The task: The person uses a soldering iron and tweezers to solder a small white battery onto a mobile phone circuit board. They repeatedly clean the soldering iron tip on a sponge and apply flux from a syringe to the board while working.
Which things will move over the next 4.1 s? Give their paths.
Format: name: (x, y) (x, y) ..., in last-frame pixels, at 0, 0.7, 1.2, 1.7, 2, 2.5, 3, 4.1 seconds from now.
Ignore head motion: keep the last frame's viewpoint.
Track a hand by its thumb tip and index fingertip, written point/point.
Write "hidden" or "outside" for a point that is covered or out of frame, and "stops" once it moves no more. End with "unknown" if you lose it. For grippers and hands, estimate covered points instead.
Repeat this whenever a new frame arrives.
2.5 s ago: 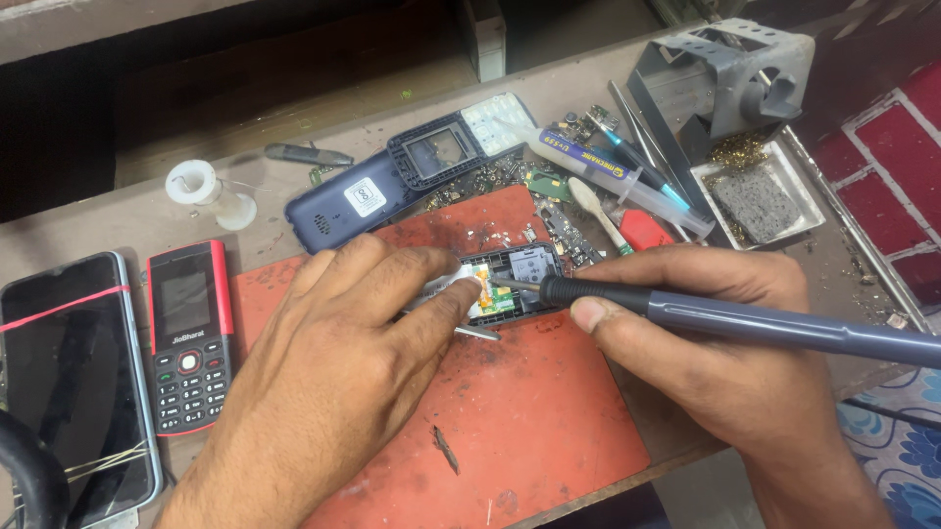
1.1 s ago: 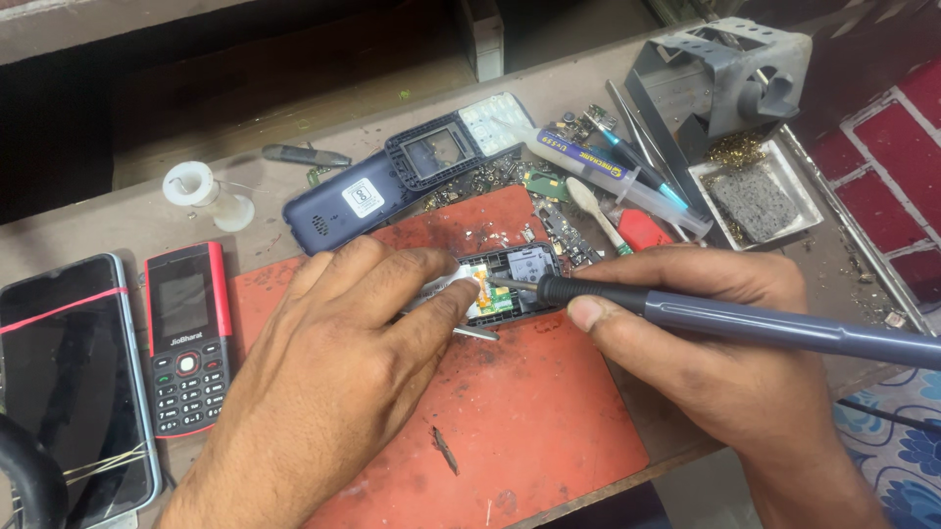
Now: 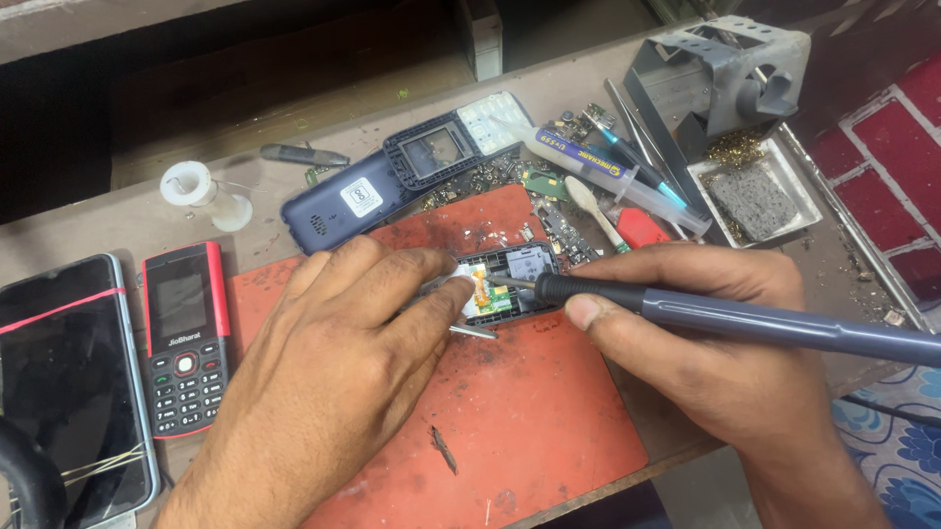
small white battery: (456, 279) (461, 279) (461, 279) (463, 281) (463, 281) (468, 301) stops

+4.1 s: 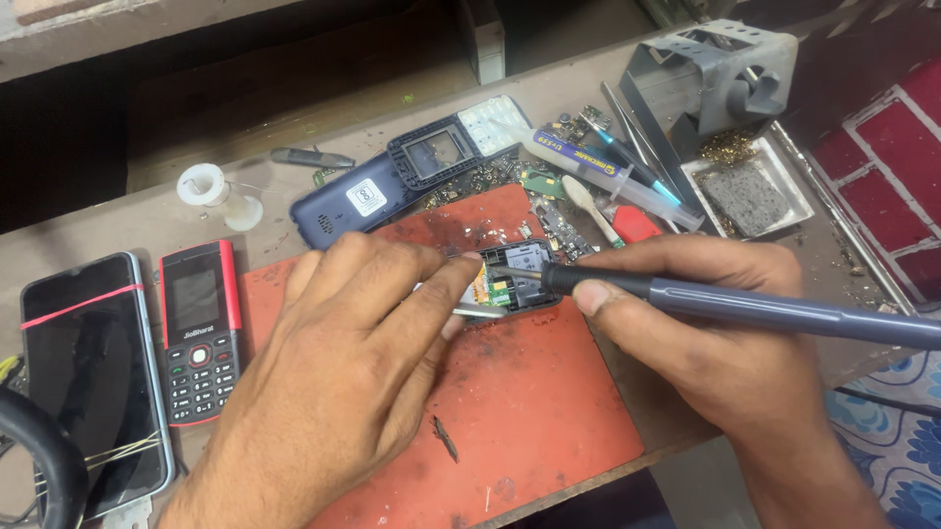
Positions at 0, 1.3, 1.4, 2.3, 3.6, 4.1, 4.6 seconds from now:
curved metal tweezers: (468, 310) (404, 224) (399, 233) (387, 248) (368, 207) hidden hidden
small white battery: (469, 292) (438, 310) (438, 310) (438, 310) (438, 310) (446, 287) (454, 283)
left hand: (456, 329)/(474, 262) (448, 270)/(444, 265) (447, 277)/(460, 256) (436, 281)/(431, 246) (363, 232)/(377, 164) (434, 339)/(445, 310) (419, 337)/(441, 302)

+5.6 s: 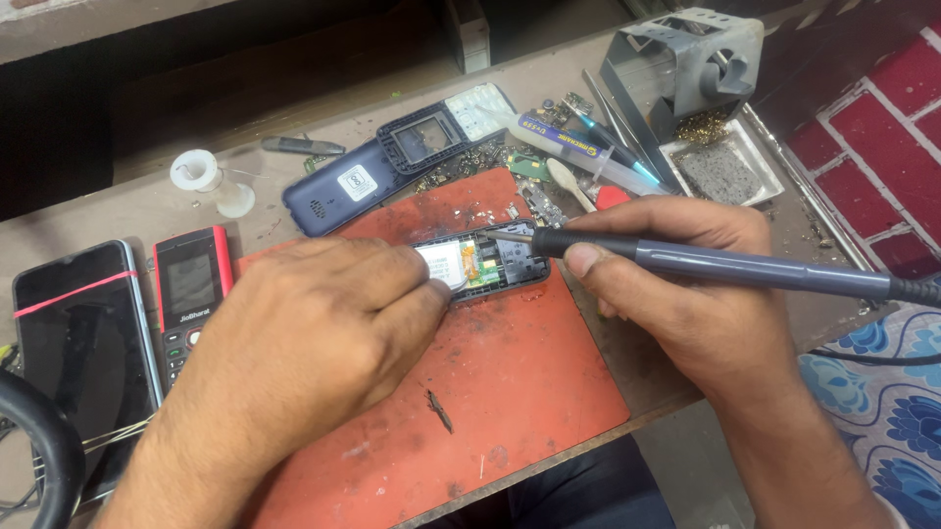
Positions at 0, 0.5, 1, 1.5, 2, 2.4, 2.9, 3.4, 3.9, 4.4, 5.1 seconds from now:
left hand: (421, 312)/(407, 313) (420, 332)/(416, 332) (421, 334)/(416, 330) (422, 337)/(418, 333) (427, 334)/(419, 333) (427, 324)/(423, 319) (425, 326)/(417, 325) (425, 324)/(421, 320) (423, 324)/(422, 316) (426, 320)/(418, 312) (430, 316)/(422, 308)
right hand: (582, 259)/(572, 231) (578, 267)/(568, 236) (570, 278)/(564, 254) (572, 270)/(568, 255) stops

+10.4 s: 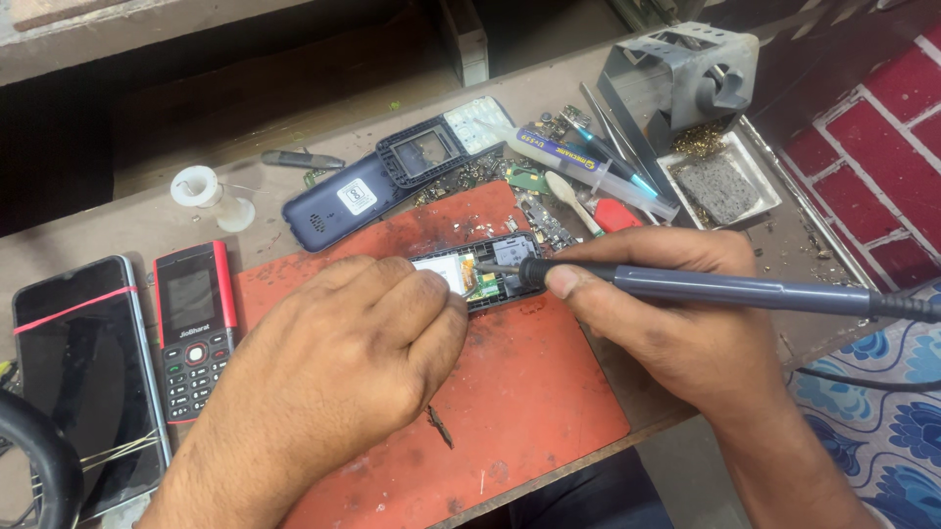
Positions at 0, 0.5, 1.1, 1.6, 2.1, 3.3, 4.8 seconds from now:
blue-grey soldering iron: (672, 285) (672, 283) (678, 285) (709, 268) (739, 224) (838, 177) (866, 176)
small white battery: (441, 270) (441, 270) (442, 270) (442, 267) (445, 289) hidden hidden
left hand: (428, 336)/(434, 313) (422, 345)/(436, 316) (426, 341)/(436, 322) (447, 312)/(439, 289) (429, 279)/(428, 246) (596, 115)/(677, 54) (595, 119)/(679, 52)
right hand: (567, 281)/(565, 262) (566, 279)/(564, 259) (569, 278)/(566, 261) (609, 240)/(586, 242) (675, 216)/(656, 231) (740, 144)/(749, 130) (781, 133)/(774, 121)

